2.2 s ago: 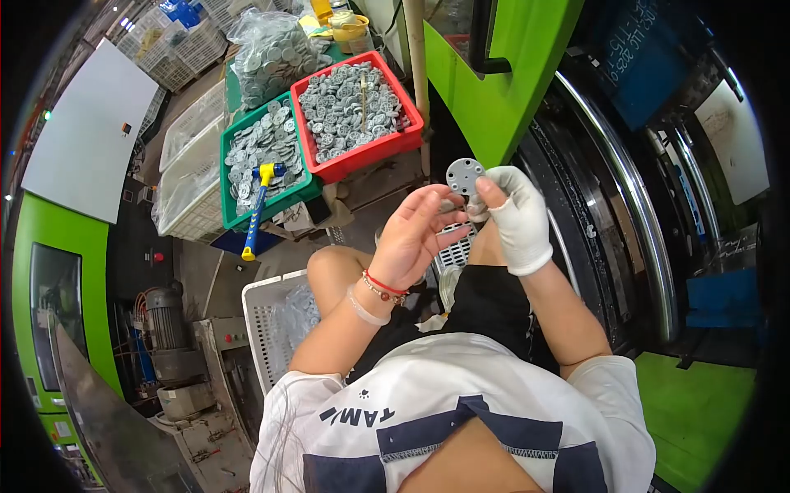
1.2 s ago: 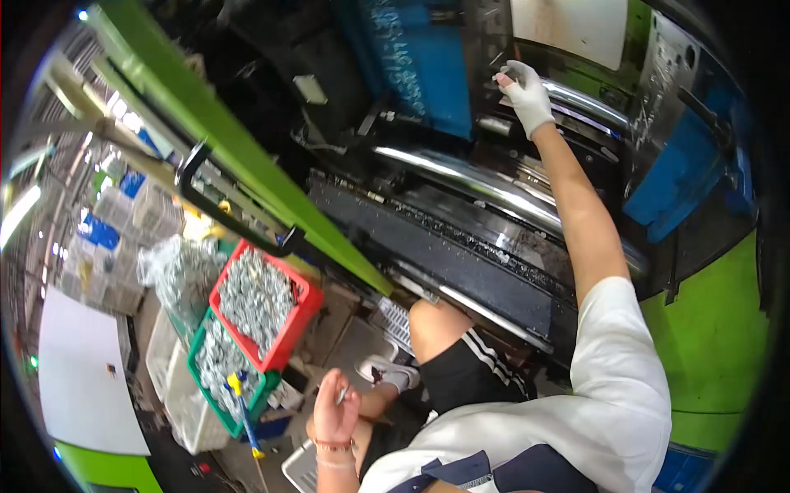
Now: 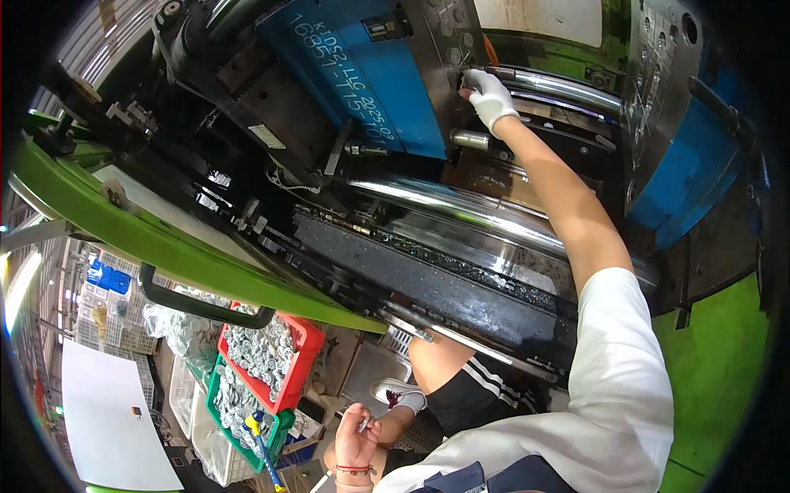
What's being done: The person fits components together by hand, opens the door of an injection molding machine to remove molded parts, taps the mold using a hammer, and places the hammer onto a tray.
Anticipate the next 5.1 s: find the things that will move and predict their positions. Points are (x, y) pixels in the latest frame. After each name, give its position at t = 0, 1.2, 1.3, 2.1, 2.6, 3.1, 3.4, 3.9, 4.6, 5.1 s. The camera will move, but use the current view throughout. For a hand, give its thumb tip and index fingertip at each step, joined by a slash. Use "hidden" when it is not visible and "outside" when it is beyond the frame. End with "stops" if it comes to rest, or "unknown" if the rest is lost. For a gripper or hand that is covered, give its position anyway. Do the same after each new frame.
grey perforated metal disc: (364, 424) (317, 422) (303, 432) (311, 420) (490, 74) (475, 66) (474, 65) hidden hidden hidden
green sliding machine door with window and black handle: (185, 253) (185, 253) (185, 253) (185, 253) (176, 230) (180, 258) (179, 255) (180, 250) (171, 237) (171, 237)
left hand: (351, 411)/(356, 408) (315, 426)/(289, 402) (298, 435)/(273, 409) (303, 425)/(317, 417) (209, 291)/(218, 294) (206, 296)/(219, 295) (208, 296)/(218, 294) (206, 296)/(212, 290) unknown
right hand: (462, 91)/(467, 73) (325, 339)/(323, 333) (314, 426)/(317, 417) (323, 445)/(298, 403) (485, 77)/(490, 67) (473, 71)/(478, 57) (473, 71)/(477, 57) (476, 71)/(473, 64) (286, 392)/(275, 389) unknown

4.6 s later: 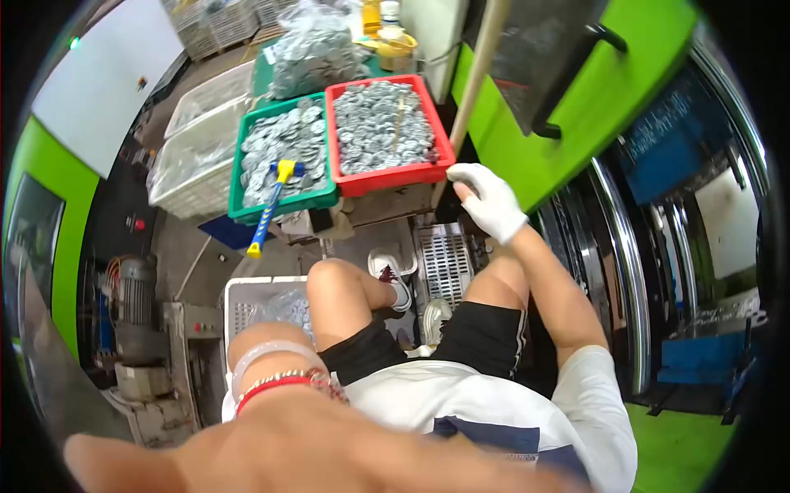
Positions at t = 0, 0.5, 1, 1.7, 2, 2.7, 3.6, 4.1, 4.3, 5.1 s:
blue and yellow mallet: (272, 205) (272, 205) (299, 195) (690, 283) (713, 252) (698, 208) (690, 236) (682, 206) (692, 230) (672, 220)

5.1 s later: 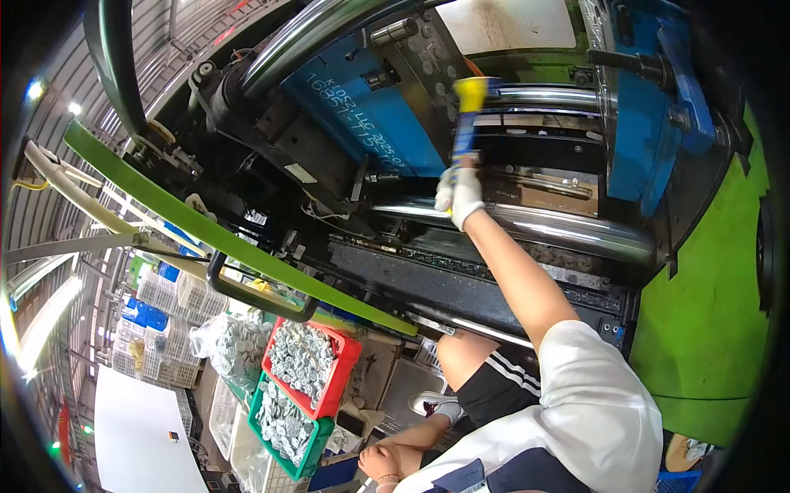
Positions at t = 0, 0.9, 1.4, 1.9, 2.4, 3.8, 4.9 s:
blue and yellow mallet: (464, 138) (508, 151) (489, 149) (494, 88) (507, 67) (463, 73) (492, 90)
right hand: (475, 154)/(455, 178) (497, 163)/(471, 182) (484, 164)/(462, 186) (485, 112)/(459, 135) (506, 80)/(480, 100) (469, 82)/(456, 107) (491, 101)/(472, 121)

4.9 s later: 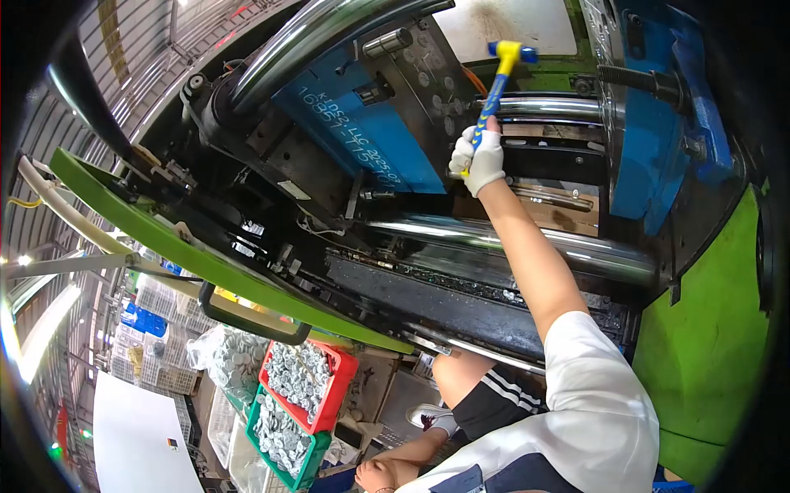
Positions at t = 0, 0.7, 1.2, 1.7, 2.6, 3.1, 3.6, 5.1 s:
blue and yellow mallet: (491, 104) (475, 123) (472, 125) (473, 128) (511, 122) (498, 118) (458, 81) outside
green sliding machine door with window and black handle: (220, 274) (220, 274) (220, 274) (220, 274) (220, 274) (220, 274) (220, 274) (250, 315)
left hand: (378, 461)/(373, 463) (380, 460)/(374, 461) (378, 463)/(377, 464) (377, 464)/(376, 464) (377, 464)/(375, 465) (379, 462)/(373, 463) (378, 461)/(372, 463) (262, 385)/(305, 380)
right hand: (490, 116)/(470, 138) (474, 128)/(452, 146) (470, 133)/(451, 154) (470, 135)/(451, 156) (512, 134)/(486, 152) (500, 129)/(479, 148) (465, 88)/(444, 113) outside

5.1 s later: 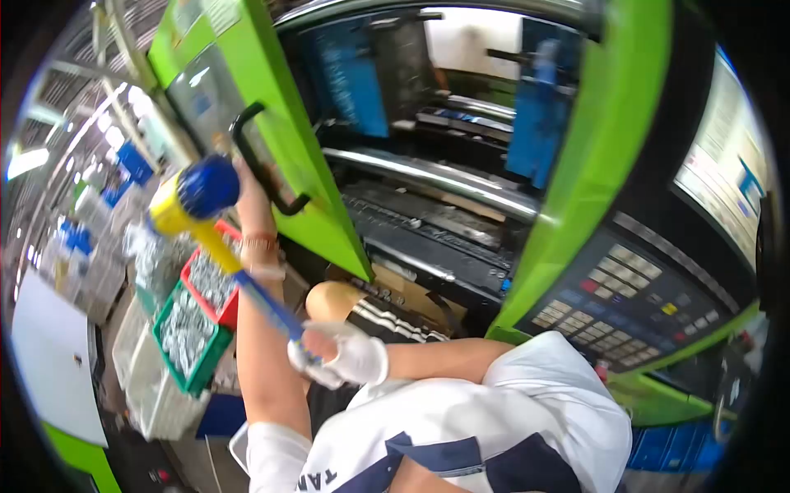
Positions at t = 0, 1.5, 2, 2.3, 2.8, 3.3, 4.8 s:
blue and yellow mallet: (247, 281) (246, 265) (221, 274) (226, 282) stops
green sliding machine door with window and black handle: (247, 123) (320, 159) stops
right hand: (308, 335)/(305, 370) (260, 284)/(270, 302) (226, 284)/(233, 286) unknown

